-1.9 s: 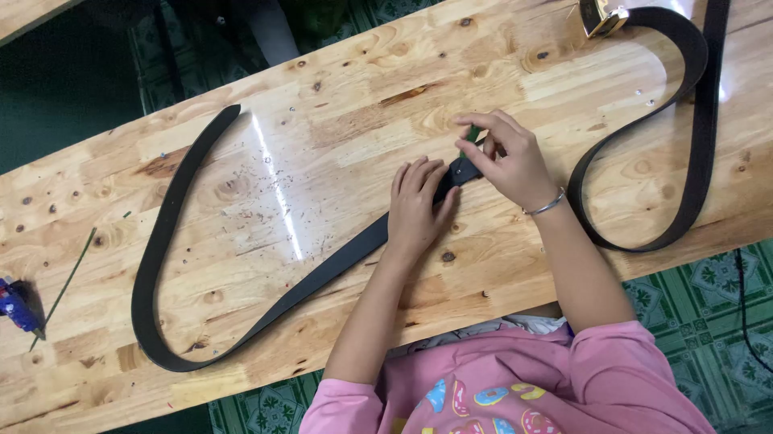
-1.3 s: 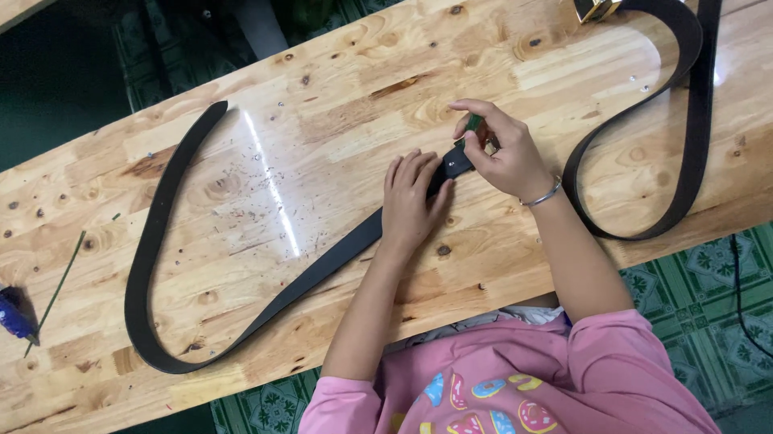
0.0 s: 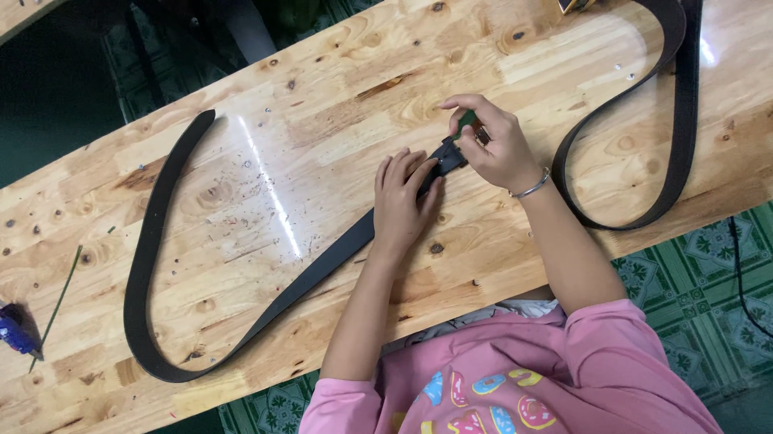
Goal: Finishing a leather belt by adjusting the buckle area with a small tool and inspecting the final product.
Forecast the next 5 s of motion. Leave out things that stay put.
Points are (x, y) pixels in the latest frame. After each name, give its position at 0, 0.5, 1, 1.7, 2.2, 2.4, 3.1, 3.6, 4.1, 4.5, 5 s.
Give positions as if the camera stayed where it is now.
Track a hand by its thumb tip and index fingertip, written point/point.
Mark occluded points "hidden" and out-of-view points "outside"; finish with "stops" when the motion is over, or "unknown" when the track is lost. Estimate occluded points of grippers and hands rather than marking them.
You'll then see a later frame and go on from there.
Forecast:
small green screwdriver: (465, 122) (457, 130) (447, 140) (445, 129) (448, 143) (443, 141) (444, 136) (443, 139) (440, 138) (450, 130) (451, 143)
right hand: (464, 127)/(441, 106) (458, 136)/(431, 114) (452, 144)/(422, 128) (442, 138)/(422, 117) (430, 146)/(419, 128) (439, 143)/(412, 126) (430, 140)/(426, 121) (428, 143)/(432, 132) (442, 136)/(423, 117) (433, 134)/(432, 117) (432, 137)/(453, 141)

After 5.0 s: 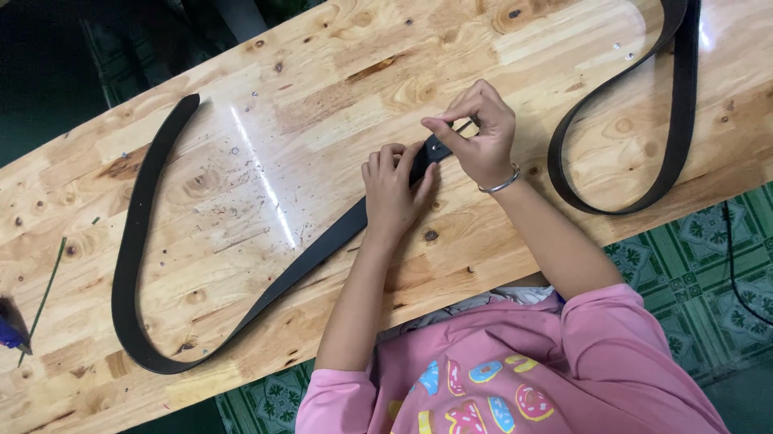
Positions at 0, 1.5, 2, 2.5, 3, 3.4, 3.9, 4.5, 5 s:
right hand: (425, 118)/(447, 122) (456, 101)/(443, 99) (438, 102)/(432, 91) (435, 105)/(441, 93) (441, 109)/(433, 101) (436, 111)/(443, 84) (445, 103)/(436, 92) (440, 100)/(444, 86) (422, 118)/(430, 108)

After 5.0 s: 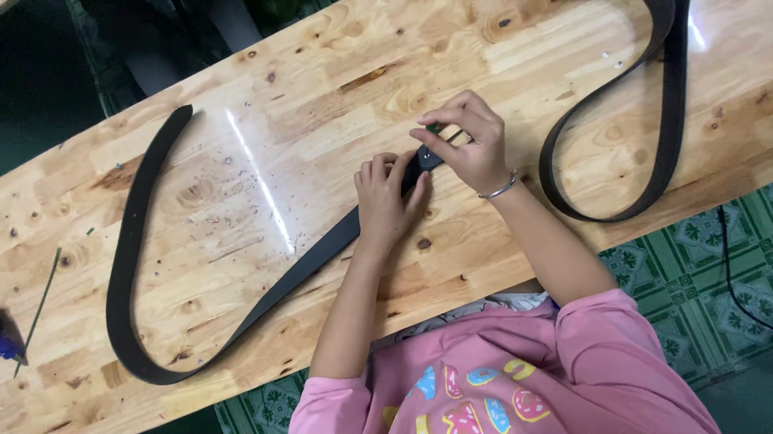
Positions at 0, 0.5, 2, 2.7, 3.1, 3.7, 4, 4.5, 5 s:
small green screwdriver: (431, 130) (430, 129) (432, 131) (438, 125) (438, 125) (443, 119) stops
right hand: (412, 130)/(419, 120) (416, 128)/(421, 120) (428, 116)/(427, 111) (439, 105)/(435, 99) (433, 110)/(435, 103) (438, 99)/(449, 91) stops

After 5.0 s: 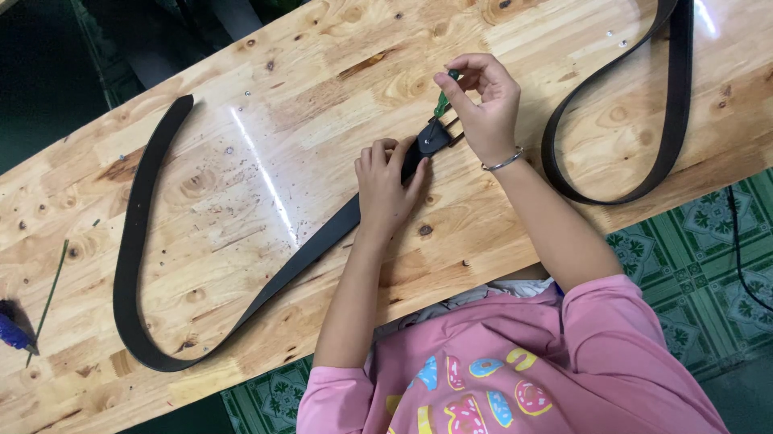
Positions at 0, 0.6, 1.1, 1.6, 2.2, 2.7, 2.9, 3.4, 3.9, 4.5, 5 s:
small green screwdriver: (444, 98) (436, 110) (428, 115) (424, 113) (434, 110) stops
right hand: (438, 75)/(450, 69) (424, 94)/(436, 89) (428, 106)/(415, 103) (420, 99)/(418, 93) (421, 97)/(426, 85) (430, 95)/(421, 89) (418, 102)/(422, 89) (430, 94)/(420, 83) (427, 90)/(424, 79) (432, 90)/(424, 80) (424, 92)/(424, 71)

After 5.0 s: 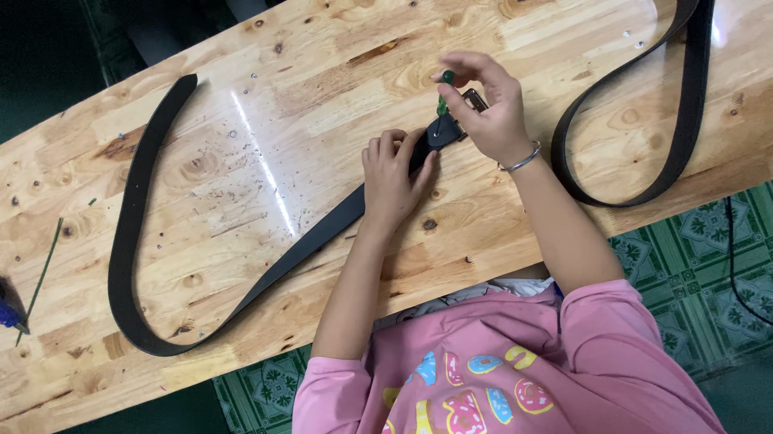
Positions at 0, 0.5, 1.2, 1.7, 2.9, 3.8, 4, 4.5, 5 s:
small green screwdriver: (444, 98) (445, 100) (448, 98) (453, 98) (473, 75) (497, 61) (493, 60) (487, 65) (488, 65)
black leather belt with dark metal buckle: (279, 266) (279, 266) (284, 269) (299, 265) (298, 265) (294, 263) stops
left hand: (433, 154)/(421, 131) (434, 153)/(421, 130) (434, 154)/(425, 126) (446, 139)/(440, 130) (445, 139)/(440, 134) (441, 140)/(433, 139) (440, 141)/(436, 137) (398, 134)/(389, 134) (395, 130)/(390, 128)
right hand: (440, 83)/(442, 62) (437, 89)/(450, 57) (438, 87)/(447, 64) (445, 96)/(444, 70) (464, 73)/(470, 49) (493, 43)/(500, 26) (489, 43)/(496, 29) (483, 50)/(491, 31) (483, 48)/(492, 32)

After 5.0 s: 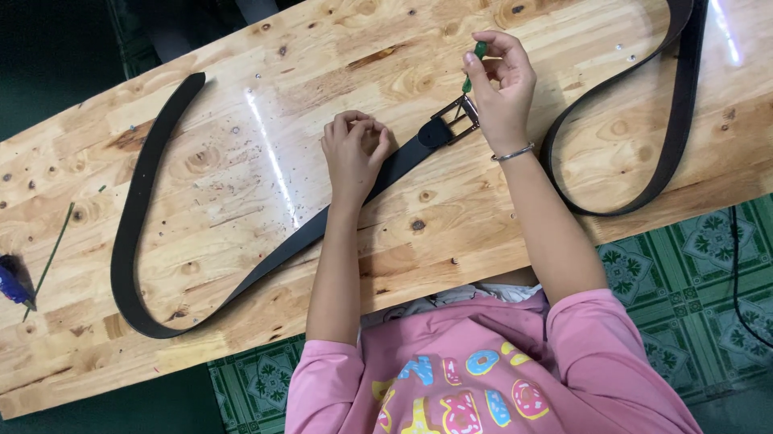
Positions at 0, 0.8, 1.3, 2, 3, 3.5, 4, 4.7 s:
small green screwdriver: (472, 71) (473, 71) (471, 71) (471, 71) (475, 69) (469, 73) (465, 77) (457, 83)
left hand: (385, 131)/(381, 129) (432, 147)/(423, 135) stops
right hand: (468, 55)/(476, 40) (468, 54)/(476, 40) (466, 55)/(474, 40) (465, 54)/(474, 41) (470, 52)/(479, 40) (464, 57)/(473, 44) (460, 60)/(468, 48) (451, 67)/(459, 52)

